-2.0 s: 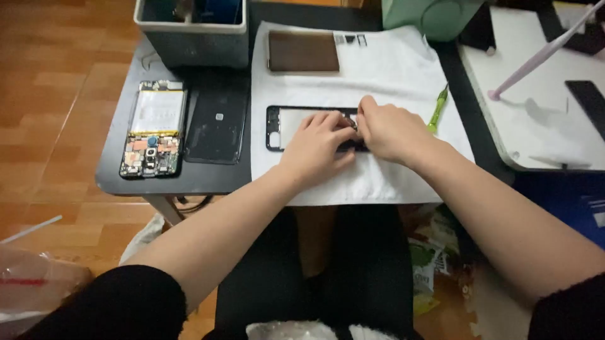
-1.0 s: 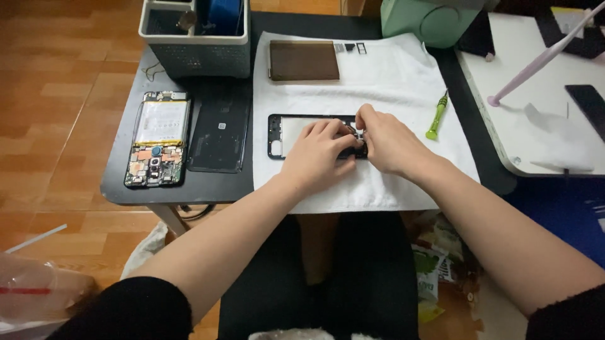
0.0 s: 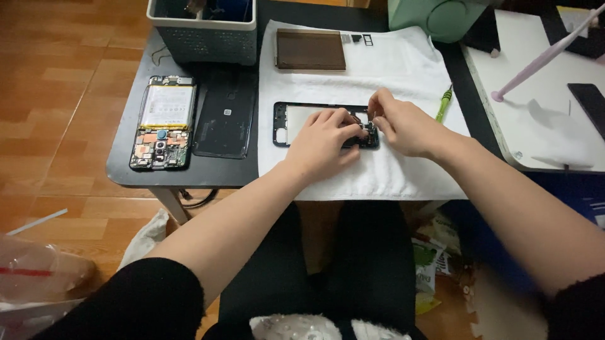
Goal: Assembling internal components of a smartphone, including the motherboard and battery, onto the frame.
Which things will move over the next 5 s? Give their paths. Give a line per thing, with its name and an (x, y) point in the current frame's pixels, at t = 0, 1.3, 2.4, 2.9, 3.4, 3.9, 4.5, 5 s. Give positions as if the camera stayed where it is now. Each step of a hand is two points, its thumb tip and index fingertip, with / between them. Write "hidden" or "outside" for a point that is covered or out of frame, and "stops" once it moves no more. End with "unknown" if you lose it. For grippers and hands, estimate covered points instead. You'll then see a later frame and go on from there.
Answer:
left hand: (354, 150)/(357, 139) (356, 152)/(357, 140) (356, 151)/(357, 139) (357, 151)/(359, 138) (360, 152)/(363, 135) (358, 148)/(361, 135) (347, 139)/(358, 125) (337, 135)/(343, 129)
right hand: (375, 120)/(373, 113) (377, 137)/(372, 122) (373, 134)/(364, 117) (375, 133)/(367, 114) (364, 72)/(365, 51) (343, 56)/(343, 41) (373, 73)/(375, 70) (371, 124)/(370, 121)

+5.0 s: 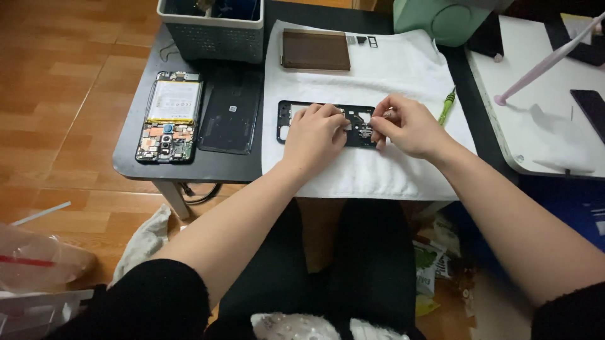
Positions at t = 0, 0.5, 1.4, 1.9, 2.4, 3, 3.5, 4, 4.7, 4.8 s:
right hand: (373, 123)/(373, 120) (365, 120)/(368, 126) (365, 120)/(371, 126) (364, 122)/(374, 127) (355, 119)/(372, 127) (365, 114)/(376, 135) (363, 115)/(375, 136) (365, 118)/(379, 139) (365, 120)/(371, 128) (367, 122)/(369, 125)

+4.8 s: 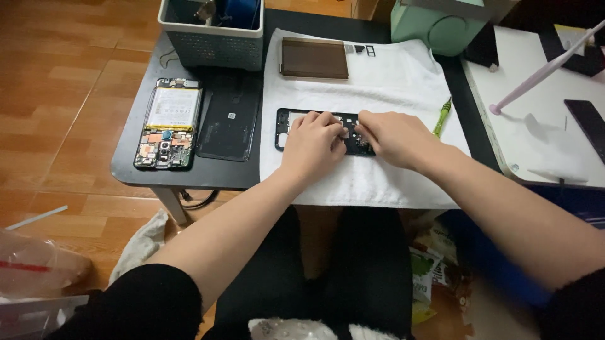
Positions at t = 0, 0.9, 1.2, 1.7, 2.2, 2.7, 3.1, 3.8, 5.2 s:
left hand: (336, 144)/(341, 138) (338, 145)/(344, 138) (339, 145)/(350, 144) (342, 143)/(355, 141) (341, 142)/(357, 139) (346, 144)/(357, 139) (348, 144)/(356, 141) (353, 144)/(354, 140) (357, 144)/(354, 139)
right hand: (365, 129)/(368, 132) (363, 134)/(362, 132) (364, 128)/(365, 133) (366, 134)/(362, 132) (369, 134)/(361, 128) (367, 131)/(364, 125) (369, 131)/(362, 123) (369, 133)/(363, 122) (388, 131)/(393, 119)

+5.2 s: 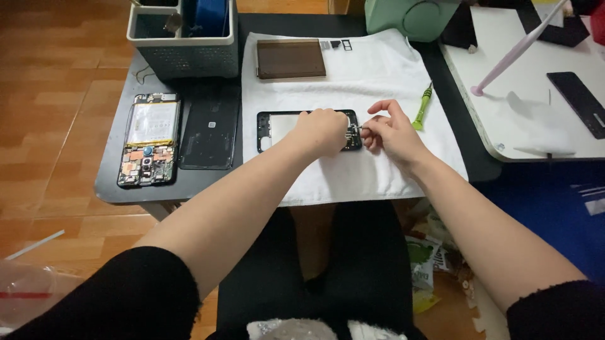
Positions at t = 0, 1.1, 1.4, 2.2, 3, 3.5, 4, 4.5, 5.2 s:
left hand: (339, 141)/(337, 136) (323, 126)/(322, 122) (327, 130)/(326, 128) (324, 136)/(322, 131) (325, 129)/(328, 124) (330, 135)/(328, 136) (321, 131)/(323, 132) (323, 130)/(321, 126) (327, 138)/(329, 140)

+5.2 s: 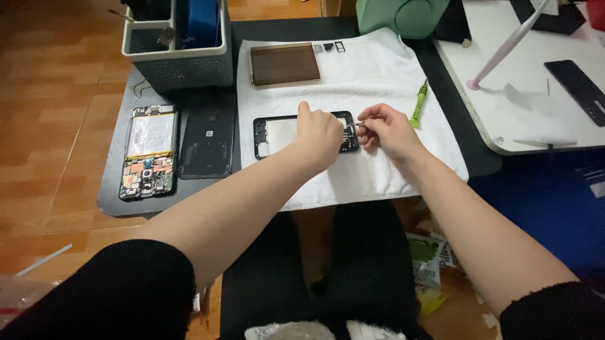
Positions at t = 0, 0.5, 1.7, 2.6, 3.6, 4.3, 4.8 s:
left hand: (324, 141)/(326, 142) (309, 136)/(309, 133) (303, 81)/(298, 89) (294, 73)/(296, 63) (327, 133)/(324, 110) stops
right hand: (366, 123)/(361, 118) (367, 121)/(361, 117) (365, 124)/(361, 119) (369, 125)/(351, 127) (340, 146)/(337, 133) (337, 145)/(335, 138) (347, 143)/(346, 137)

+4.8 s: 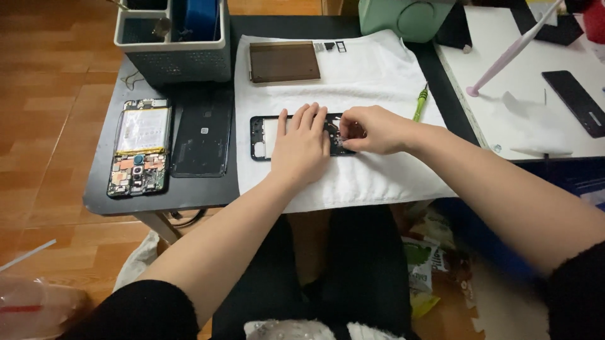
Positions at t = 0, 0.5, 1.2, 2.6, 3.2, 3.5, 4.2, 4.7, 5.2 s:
small metal phone component: (342, 138) (343, 138) (368, 72) (360, 58) (350, 43) stops
thin metal tweezers: hidden hidden hidden (370, 62) (356, 51) (356, 48) (367, 75) (377, 98) (362, 121)
left hand: (325, 133)/(325, 110) (325, 134)/(325, 111) (330, 112)/(333, 97) (343, 86)/(340, 75) (338, 86)/(339, 75) (337, 86)/(340, 76) (342, 83)/(340, 72) (332, 103)/(336, 88) (320, 134)/(323, 113)
right hand: (348, 145)/(347, 139) (347, 143)/(349, 141) (374, 79)/(376, 77) (367, 69)/(367, 59) (360, 65)/(356, 49) (362, 61)/(355, 45) (364, 42)/(363, 32) (379, 90)/(374, 102) (356, 107)/(361, 122)

